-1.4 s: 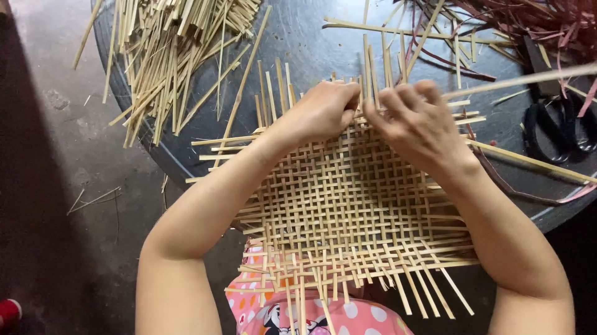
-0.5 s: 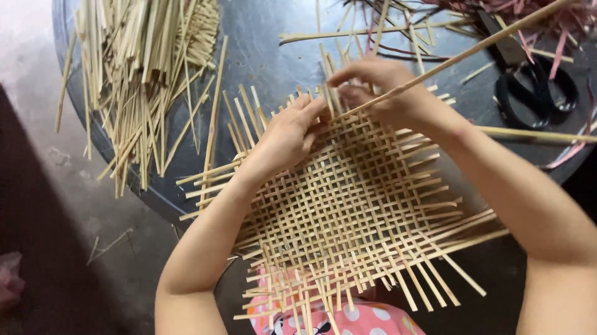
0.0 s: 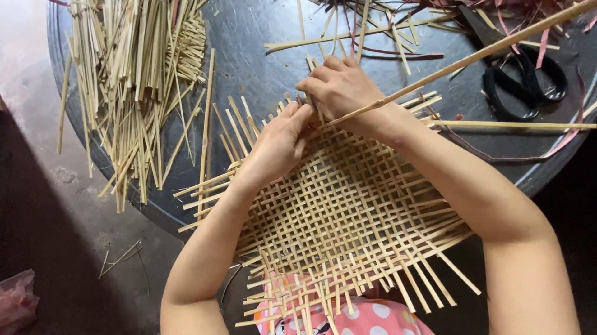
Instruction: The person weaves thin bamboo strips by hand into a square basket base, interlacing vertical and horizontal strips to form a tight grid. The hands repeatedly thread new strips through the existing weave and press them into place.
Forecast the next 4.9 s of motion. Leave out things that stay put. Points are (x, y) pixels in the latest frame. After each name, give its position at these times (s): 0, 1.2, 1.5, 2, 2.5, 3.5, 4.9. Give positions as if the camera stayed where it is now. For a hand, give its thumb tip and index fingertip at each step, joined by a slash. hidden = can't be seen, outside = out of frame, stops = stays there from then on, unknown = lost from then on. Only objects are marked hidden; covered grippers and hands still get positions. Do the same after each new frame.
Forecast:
long thin bamboo weaving strip: (384, 100) (353, 85) (354, 87) (360, 93) (364, 95) (370, 100) (373, 105)
left hand: (301, 138)/(309, 129) (311, 127)/(308, 130) (314, 126)/(310, 129) (314, 129)/(311, 126) (316, 129)/(309, 129) (298, 131)/(310, 129) (309, 167)/(302, 141)
right hand: (316, 97)/(300, 85) (343, 104)/(343, 87) (331, 100)/(333, 99) (330, 108)/(335, 139) (331, 123)/(349, 151) (331, 121)/(328, 117) (333, 127)/(325, 129)

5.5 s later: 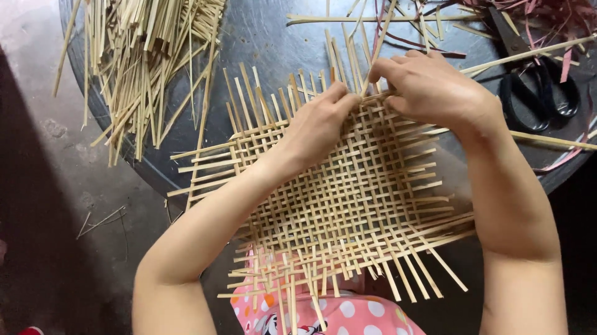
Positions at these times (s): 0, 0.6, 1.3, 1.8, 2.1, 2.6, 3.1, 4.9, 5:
long thin bamboo weaving strip: (396, 92) (398, 78) (404, 89) (399, 86) (395, 80) (388, 66) (402, 76) (410, 71) (410, 76)
left hand: (355, 112)/(359, 106) (357, 105)/(361, 98) (339, 110)/(349, 103) (330, 115)/(350, 86) (343, 108)/(344, 105) (347, 103)/(346, 103) (356, 109)/(354, 104) (356, 97)/(353, 99) (356, 98)/(353, 100)
right hand: (396, 99)/(375, 84) (413, 73)/(403, 74) (383, 31)/(371, 27) (341, 38)/(325, 27) (373, 43)/(362, 47) (392, 111)/(389, 117) (354, 90)/(356, 91) unknown

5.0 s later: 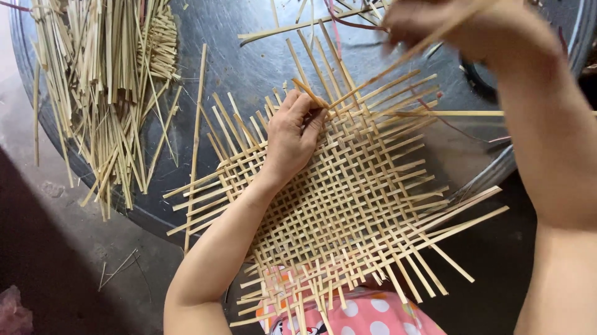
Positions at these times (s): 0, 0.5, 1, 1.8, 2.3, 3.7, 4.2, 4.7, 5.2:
long thin bamboo weaving strip: (375, 78) (381, 85) (378, 80) (367, 70) (383, 88) (347, 76) (363, 75) (357, 83) (370, 86)
left hand: (325, 109)/(322, 111) (323, 112)/(321, 112) (324, 113)/(322, 114) (323, 111)/(322, 111) (324, 111)/(324, 114) (323, 111)/(321, 115) (313, 111)/(313, 96) (321, 148)/(308, 119) (332, 153)/(315, 114)
right hand: (376, 42)/(365, 50) (320, 64)/(310, 32) (367, 32)/(370, 42) (405, 79)/(414, 81) (357, 43)/(338, 22) (360, 50)/(366, 56) (362, 81)/(354, 71) (344, 111)/(329, 101) (342, 112)/(328, 101)

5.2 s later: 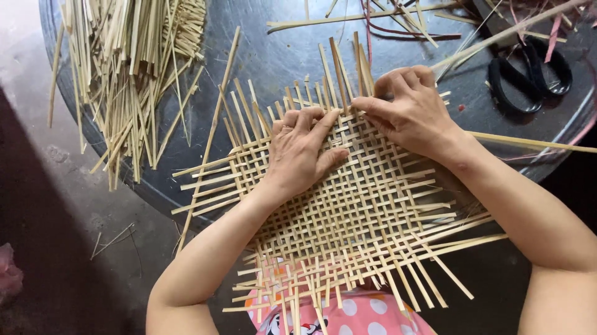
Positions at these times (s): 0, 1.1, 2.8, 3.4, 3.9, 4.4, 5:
woven bamboo basket base: (328, 191) (328, 192) (322, 196) (318, 201) (307, 213) (317, 203) (320, 198)
long thin bamboo weaving strip: (394, 91) (392, 93) (378, 96) stops
left hand: (348, 153)/(337, 112) (336, 143)/(335, 114) (216, 168)/(218, 146) (172, 199)/(172, 185) (210, 134)/(213, 131) (227, 139)/(224, 126) (230, 146)/(228, 144)
right hand: (363, 113)/(351, 101) (391, 104)/(372, 98) unknown

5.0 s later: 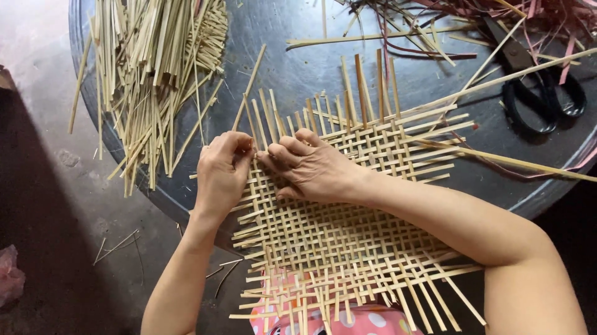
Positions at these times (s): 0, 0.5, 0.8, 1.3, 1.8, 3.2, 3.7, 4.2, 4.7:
left hand: (251, 152)/(250, 150) (252, 152)/(257, 147) (244, 153)/(246, 135) (250, 151)/(254, 144) (254, 152)/(263, 148) (250, 142)/(249, 157) (253, 149)/(251, 159) stops
right hand: (277, 199)/(268, 158) (276, 199)/(268, 160) (272, 184)/(265, 164) (277, 182)/(266, 162) (287, 167)/(271, 154) (283, 161)/(262, 152) (286, 161)/(264, 154) (286, 158)/(265, 149) (283, 159)/(262, 148)

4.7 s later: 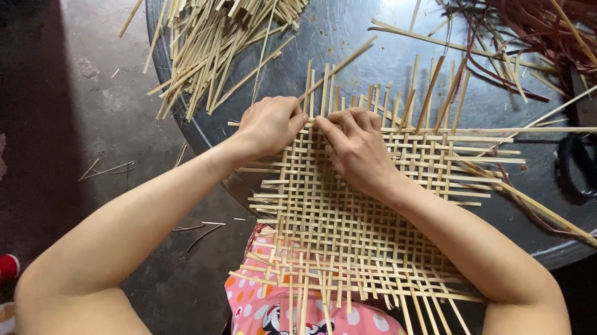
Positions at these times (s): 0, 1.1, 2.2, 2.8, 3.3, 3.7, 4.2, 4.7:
left hand: (303, 117)/(298, 126) (309, 116)/(300, 119) (306, 114)/(302, 122) (311, 116)/(306, 119) (306, 109)/(305, 99) (311, 131)/(313, 119) (299, 113)/(299, 110) (302, 120)/(303, 117)
right hand: (329, 137)/(315, 118) (333, 95)/(326, 87) (346, 101)/(351, 104) (337, 107)/(340, 97) (328, 121)/(328, 115) (330, 122)/(329, 113) (331, 124)/(326, 116) (336, 134)/(327, 116)

